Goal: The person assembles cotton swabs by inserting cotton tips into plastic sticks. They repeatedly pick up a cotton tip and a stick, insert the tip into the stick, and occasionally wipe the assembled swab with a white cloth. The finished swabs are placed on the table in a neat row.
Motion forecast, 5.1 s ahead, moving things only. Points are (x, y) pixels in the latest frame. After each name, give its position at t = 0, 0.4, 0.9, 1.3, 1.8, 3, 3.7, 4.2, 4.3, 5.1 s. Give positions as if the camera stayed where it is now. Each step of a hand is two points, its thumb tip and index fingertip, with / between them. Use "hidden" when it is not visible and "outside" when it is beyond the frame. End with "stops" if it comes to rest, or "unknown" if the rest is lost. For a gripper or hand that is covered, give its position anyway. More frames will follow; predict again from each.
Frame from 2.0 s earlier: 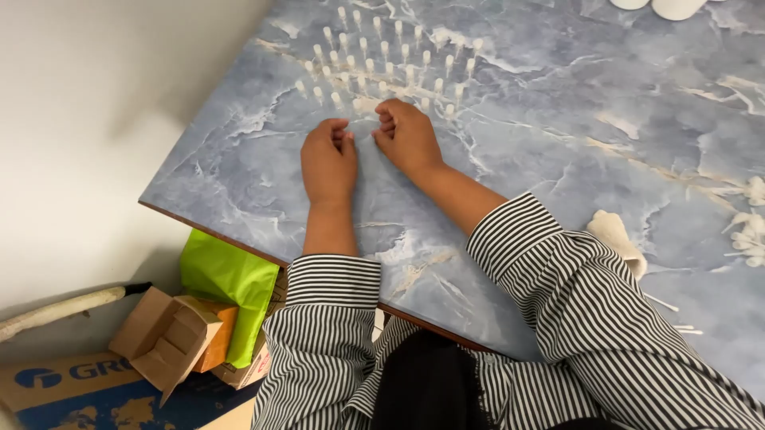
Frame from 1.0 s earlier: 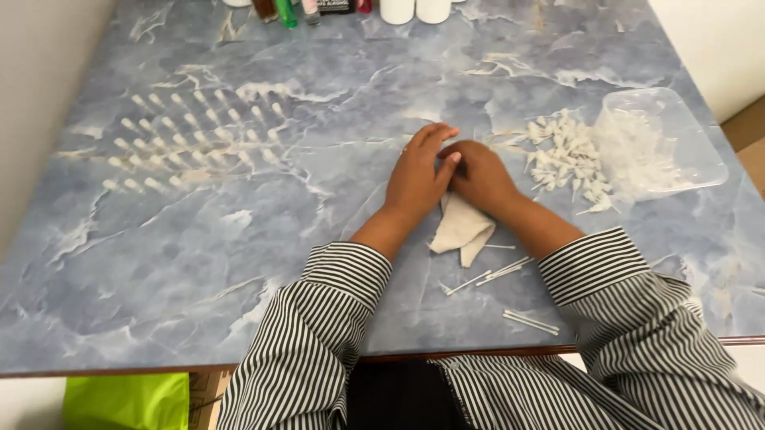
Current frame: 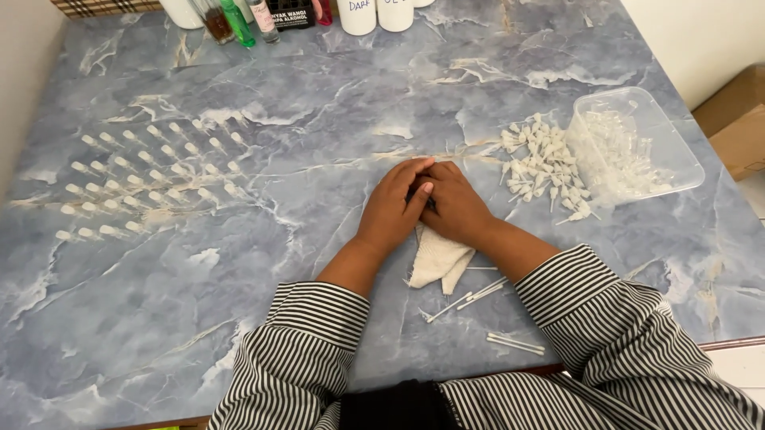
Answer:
small clear plastic tube: hidden hidden hidden hidden hidden (571, 122) (450, 149) (448, 153) (448, 152) (443, 148)
left hand: (431, 184)/(432, 161) (440, 174)/(446, 157) (626, 142)/(631, 130) (626, 146)/(634, 152) (591, 150)/(597, 159) (572, 130)/(585, 102) (448, 162)/(445, 140) stops
right hand: (412, 203)/(411, 191) (428, 198)/(430, 191) (608, 165)/(602, 150) (663, 161)/(639, 158) (634, 163)/(628, 149) (572, 126)/(581, 113) (451, 159)/(451, 135) (452, 170)/(452, 144) (452, 171)/(452, 143) (453, 172)/(456, 135)

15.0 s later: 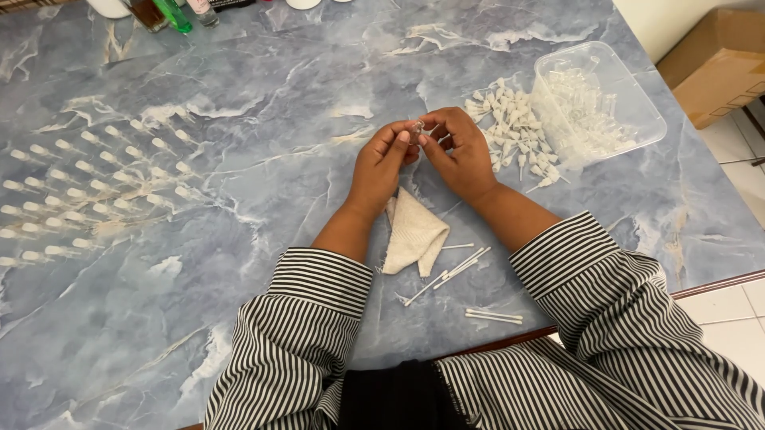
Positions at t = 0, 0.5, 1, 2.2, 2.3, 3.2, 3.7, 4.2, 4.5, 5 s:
left hand: (403, 132)/(415, 123) (408, 133)/(419, 123) (420, 147)/(416, 124) (426, 152)/(420, 135) (426, 150)/(420, 133) (413, 135)/(419, 119) (420, 144)/(414, 124) stops

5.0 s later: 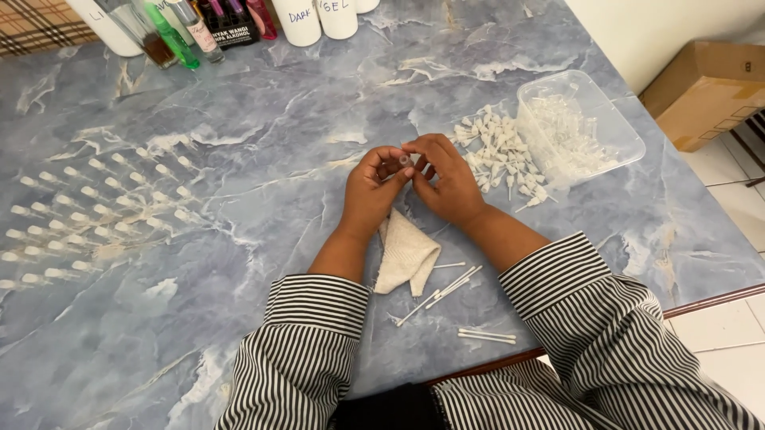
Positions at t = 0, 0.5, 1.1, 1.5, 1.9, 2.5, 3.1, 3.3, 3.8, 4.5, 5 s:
left hand: (411, 169)/(402, 153) (405, 164)/(402, 149) (405, 165)/(401, 145) (407, 169)/(399, 146) (405, 168)/(393, 141) (400, 159)/(396, 143) (399, 159)/(399, 144) (402, 159)/(405, 149) stops
right hand: (411, 169)/(403, 147) (410, 170)/(405, 145) (409, 166)/(410, 145) (410, 164)/(411, 150) (410, 162)/(411, 151) (411, 161)/(412, 150) (411, 159)/(413, 153) (412, 154)/(414, 154) (417, 159)/(416, 152) (419, 164)/(414, 153) (416, 158)/(414, 150)

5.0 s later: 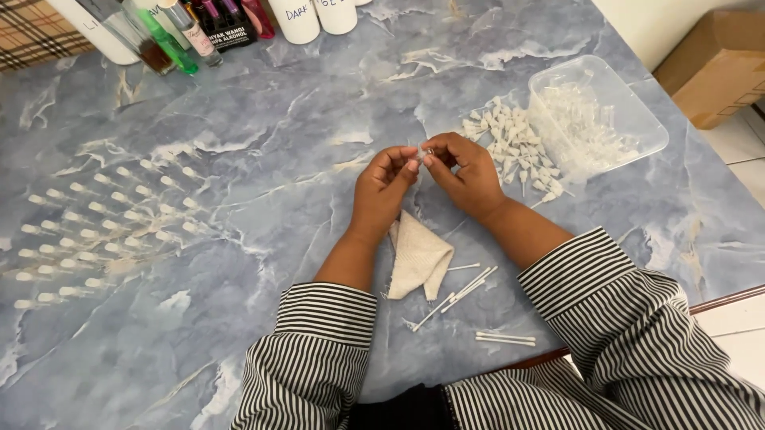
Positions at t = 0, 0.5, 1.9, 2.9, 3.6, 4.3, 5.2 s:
white cloth: (418, 257) (418, 257) (418, 257) (413, 256) (451, 165) (434, 180) (431, 177)
small clear plastic tube: (422, 155) (419, 155) (409, 159) (401, 155) (396, 151) (421, 158) (421, 161)
left hand: (416, 162)/(415, 151) (418, 168)/(412, 152) (417, 170)/(410, 151) (411, 164)/(404, 146) (405, 160)/(398, 144) (425, 173)/(417, 153) (417, 167)/(414, 157)
right hand: (426, 155)/(424, 148) (429, 155)/(420, 146) (443, 208)/(441, 203) (434, 279)/(410, 229) (462, 143)/(467, 131) (433, 163)/(435, 146) (438, 159)/(439, 148)

